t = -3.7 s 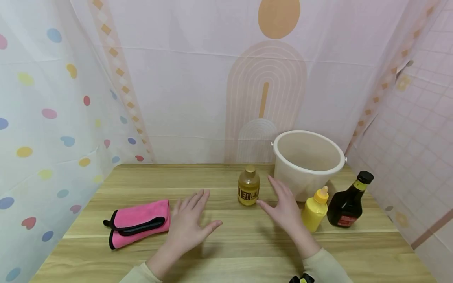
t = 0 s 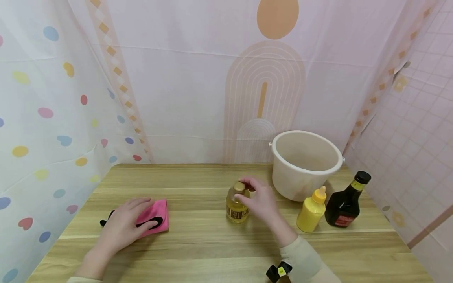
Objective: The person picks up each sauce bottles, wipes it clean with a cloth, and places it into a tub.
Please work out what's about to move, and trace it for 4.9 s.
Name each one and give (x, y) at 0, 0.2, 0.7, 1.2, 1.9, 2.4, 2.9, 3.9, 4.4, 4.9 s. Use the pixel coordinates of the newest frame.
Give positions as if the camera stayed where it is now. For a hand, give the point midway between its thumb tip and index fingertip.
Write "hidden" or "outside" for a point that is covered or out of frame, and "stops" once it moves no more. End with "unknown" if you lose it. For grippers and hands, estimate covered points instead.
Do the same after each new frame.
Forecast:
pink cloth with black trim: (139, 221) (139, 221) (140, 221) (140, 221) (141, 221) (143, 219) (144, 219) (151, 217) (175, 208) (201, 205)
left hand: (147, 211) (147, 213) (150, 220) (152, 224) (154, 223) (156, 222) (158, 223) (165, 207) (181, 192) (198, 186)

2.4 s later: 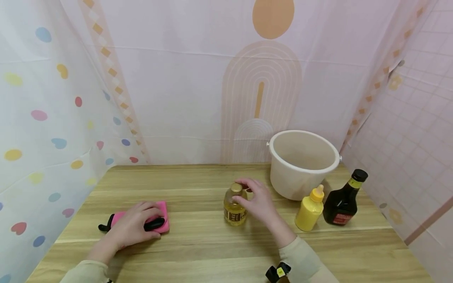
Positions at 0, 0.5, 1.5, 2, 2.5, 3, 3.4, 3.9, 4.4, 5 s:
pink cloth with black trim: (140, 222) (141, 222) (149, 220) (173, 210) (199, 206) (218, 210) (224, 211) (222, 213) (220, 216) (219, 220)
left hand: (154, 224) (156, 225) (163, 209) (179, 194) (196, 187) (213, 188) (219, 192) (218, 195) (212, 197) (211, 202)

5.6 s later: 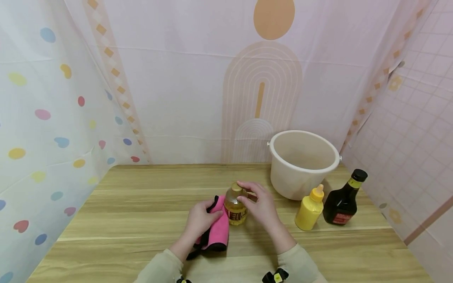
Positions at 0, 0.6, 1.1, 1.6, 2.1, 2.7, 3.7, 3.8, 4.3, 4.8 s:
pink cloth with black trim: (217, 224) (213, 225) (205, 214) (215, 205) (223, 208) (222, 211) (221, 216) (221, 217) (220, 221) (219, 223)
left hand: (212, 206) (210, 211) (204, 192) (210, 182) (218, 188) (216, 197) (212, 201) (212, 201) (211, 204) (210, 205)

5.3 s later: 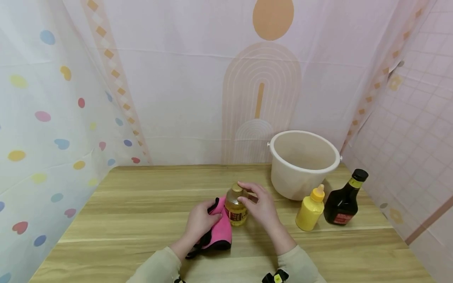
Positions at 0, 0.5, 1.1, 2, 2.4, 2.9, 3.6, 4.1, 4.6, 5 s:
small golden oil bottle: (236, 207) (236, 207) (236, 207) (236, 207) (238, 204) (241, 202) stops
pink cloth with black trim: (218, 226) (215, 223) (210, 215) (206, 211) (207, 210) (211, 207) (224, 200) (231, 200) (233, 200) (230, 205)
left hand: (211, 210) (210, 208) (204, 198) (198, 192) (199, 191) (200, 187) (215, 179) (223, 184) (224, 188) (220, 191)

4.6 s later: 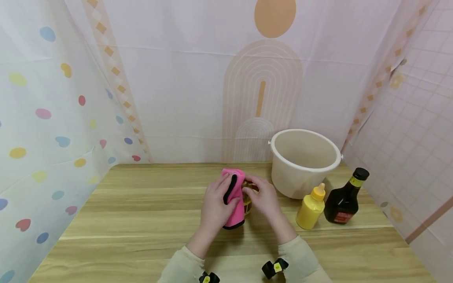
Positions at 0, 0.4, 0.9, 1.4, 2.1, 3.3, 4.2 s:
pink cloth with black trim: (234, 199) (230, 203) (229, 206) (229, 207) (226, 213) (213, 197) (230, 199)
left hand: (225, 186) (221, 190) (219, 191) (219, 191) (216, 199) (205, 180) (222, 181)

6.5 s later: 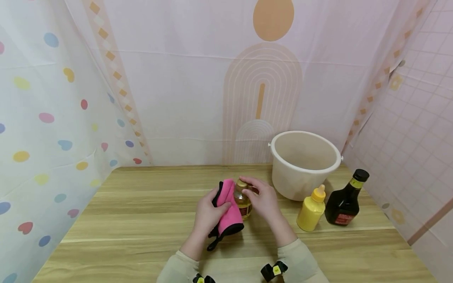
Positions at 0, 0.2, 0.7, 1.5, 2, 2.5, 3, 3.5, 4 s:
pink cloth with black trim: (228, 210) (227, 211) (226, 212) (223, 216) (223, 214) (218, 209) (213, 205) stops
left hand: (217, 193) (216, 195) (216, 197) (216, 200) (216, 202) (210, 195) (205, 186) stops

